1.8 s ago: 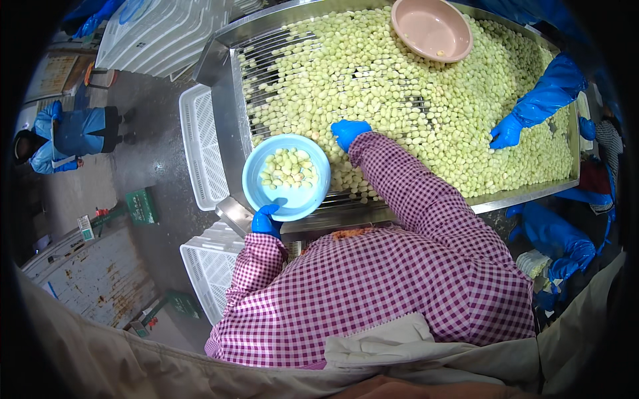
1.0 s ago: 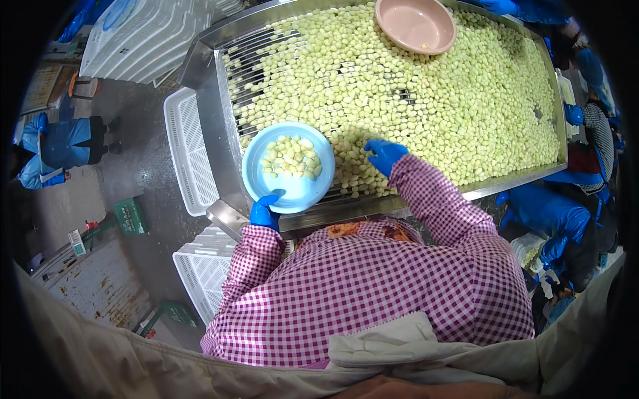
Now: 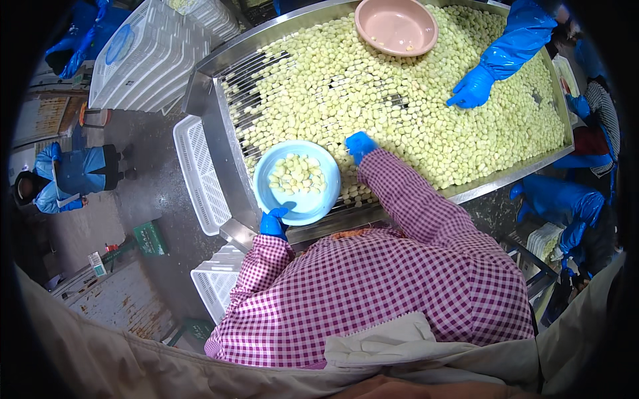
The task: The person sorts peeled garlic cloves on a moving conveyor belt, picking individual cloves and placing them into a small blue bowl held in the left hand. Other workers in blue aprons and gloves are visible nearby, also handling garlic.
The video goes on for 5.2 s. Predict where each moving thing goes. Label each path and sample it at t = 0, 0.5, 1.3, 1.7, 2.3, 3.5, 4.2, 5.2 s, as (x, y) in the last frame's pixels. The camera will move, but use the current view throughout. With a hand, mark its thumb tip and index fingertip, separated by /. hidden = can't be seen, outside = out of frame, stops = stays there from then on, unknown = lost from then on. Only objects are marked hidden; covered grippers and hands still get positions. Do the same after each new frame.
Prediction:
small blue plastic bowl: (297, 183) (305, 177) (318, 161) (325, 149) (327, 151) (280, 151) (270, 154) (293, 153)
left hand: (284, 208)/(281, 196) (293, 204)/(289, 191) (305, 187)/(303, 177) (313, 174)/(310, 166) (319, 178)/(313, 167) (271, 179)/(269, 170) (264, 182)/(262, 174) (284, 178)/(280, 170)
right hand: (344, 147)/(345, 147) (363, 130)/(362, 124) (395, 101)/(393, 100) (390, 111)/(391, 95) (419, 70)/(434, 55) (366, 128)/(362, 114) (362, 103)/(358, 102) (343, 100)/(341, 101)

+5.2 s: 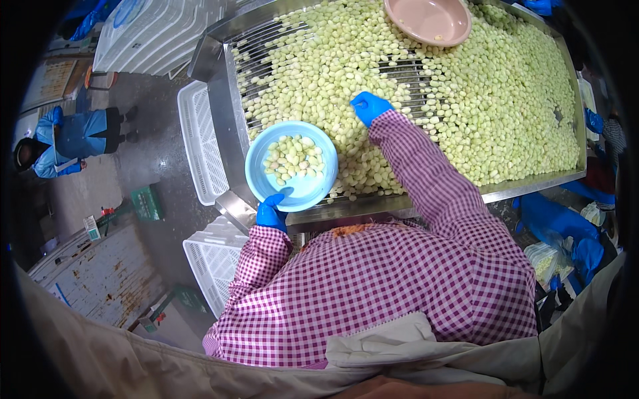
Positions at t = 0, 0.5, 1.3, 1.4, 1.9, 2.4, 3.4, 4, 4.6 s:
small blue plastic bowl: (292, 167) (282, 169) (280, 170) (279, 171) (288, 171) (274, 147) (220, 136) (253, 159) (272, 160)
left hand: (281, 196)/(278, 182) (272, 199)/(268, 186) (271, 200)/(269, 187) (270, 201)/(268, 188) (276, 201)/(274, 190) (263, 179)/(255, 171) (214, 166)/(219, 165) (241, 188)/(248, 183) (266, 189)/(269, 181)
right hand: (349, 113)/(347, 111) (363, 158)/(359, 154) (364, 157)/(362, 153) (364, 164)/(357, 158) (337, 159)/(333, 153) (395, 136)/(392, 135) (416, 136)/(429, 124) (386, 107)/(390, 101) (388, 65)/(400, 53)

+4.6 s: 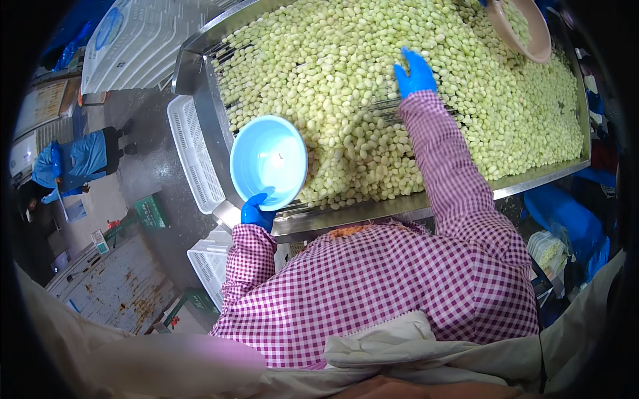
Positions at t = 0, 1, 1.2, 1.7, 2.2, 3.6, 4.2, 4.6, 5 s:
small blue plastic bowl: (269, 164) (293, 145) (296, 143) (292, 147) (284, 148) (270, 131) (263, 126) (269, 123) (266, 117)
left hand: (262, 194)/(265, 185) (277, 177)/(273, 166) (277, 172)/(276, 160) (276, 179)/(275, 167) (274, 181)/(263, 167) (254, 162)/(249, 151) (250, 156)/(245, 146) (251, 151)/(250, 141) (250, 144)/(248, 139)
right hand: (391, 70)/(404, 58) (356, 74)/(353, 68) (376, 46)/(372, 40) (365, 52)/(359, 40) (336, 51)/(332, 48) (353, 23)/(353, 19) (319, 50)/(321, 49) (318, 11)/(315, 7) (288, 42)/(290, 44)

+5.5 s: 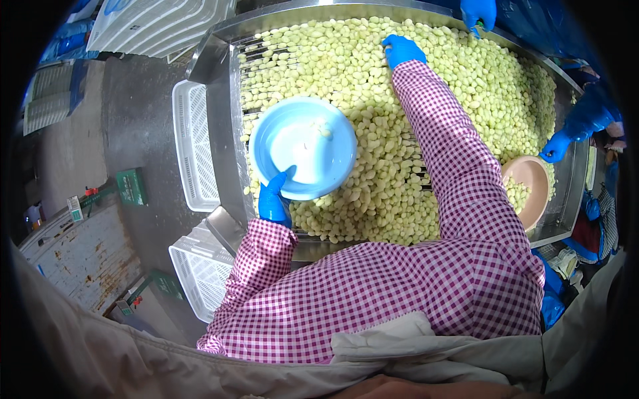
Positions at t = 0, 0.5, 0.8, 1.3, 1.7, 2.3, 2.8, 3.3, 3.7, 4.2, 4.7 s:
small blue plastic bowl: (303, 148) (298, 151) (303, 166) (294, 187) (285, 197) (271, 213) (266, 222) (262, 219) (267, 217) (272, 211) (288, 208)
peeled garlic clove: hidden hidden hidden hidden hidden hidden hidden hidden hidden (383, 120) (261, 211)
left hand: (283, 175)/(278, 164) (279, 180)/(271, 167) (283, 195)/(276, 181) (276, 216)/(269, 201) (268, 225)/(264, 210) (257, 241)/(249, 222) (252, 247)/(248, 229) (250, 245)/(245, 229) (256, 244)/(247, 227) (256, 237)/(254, 221) (270, 236)/(263, 218)
right hand: (393, 46)/(389, 42) (377, 135)/(378, 124) (390, 101)/(384, 95) (368, 116)/(362, 114) (379, 157)/(379, 154) (332, 161)/(335, 158) (333, 142)/(328, 136) (303, 163)/(305, 158) (313, 165)/(315, 154) (383, 118)/(385, 113) (379, 136)/(382, 126)

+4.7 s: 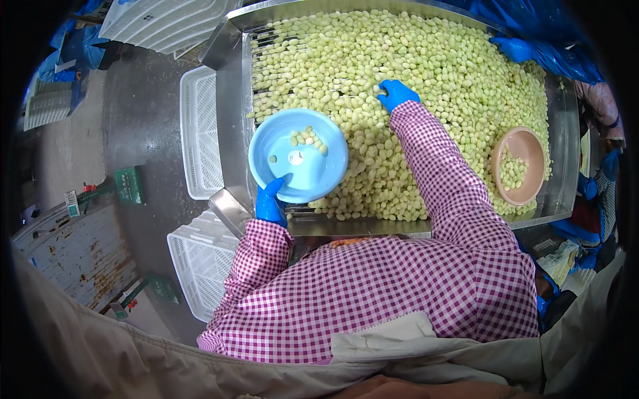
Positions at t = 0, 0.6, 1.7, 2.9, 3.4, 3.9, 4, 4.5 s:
small blue plastic bowl: (299, 156) (286, 162) (278, 169) (270, 162) (278, 158) (296, 150) (303, 150) (296, 152)
left hand: (281, 181)/(273, 169) (271, 187)/(263, 175) (264, 195)/(257, 183) (255, 187)/(253, 176) (260, 186)/(256, 173) (278, 177)/(274, 166) stops
right hand: (381, 96)/(383, 89) (367, 103)/(371, 104) (332, 95)/(338, 92) (357, 159)/(352, 151) (374, 166)/(367, 165) (411, 151)/(404, 150) (412, 150)/(407, 146) (396, 122)/(395, 122)

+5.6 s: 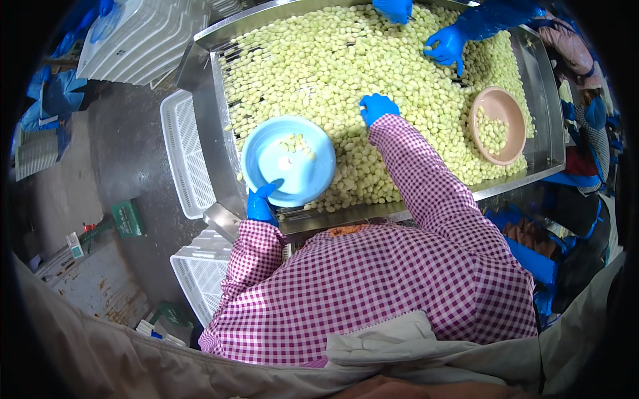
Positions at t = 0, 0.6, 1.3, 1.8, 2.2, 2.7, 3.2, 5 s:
small blue plastic bowl: (289, 162) (310, 138) (285, 147) (270, 153) (282, 153) (289, 147) (287, 144) hidden
left hand: (273, 186)/(266, 172) (286, 163)/(284, 154) (267, 170)/(265, 161) (255, 180)/(253, 170) (266, 178)/(263, 170) (273, 175)/(269, 166) (271, 171)/(265, 163) unknown
right hand: (365, 109)/(366, 104) (385, 107)/(395, 91) (356, 139)/(360, 120) (355, 96)/(359, 91) (379, 54)/(380, 52) (352, 41)/(349, 39) (349, 41)/(350, 41) (309, 54)/(305, 51)

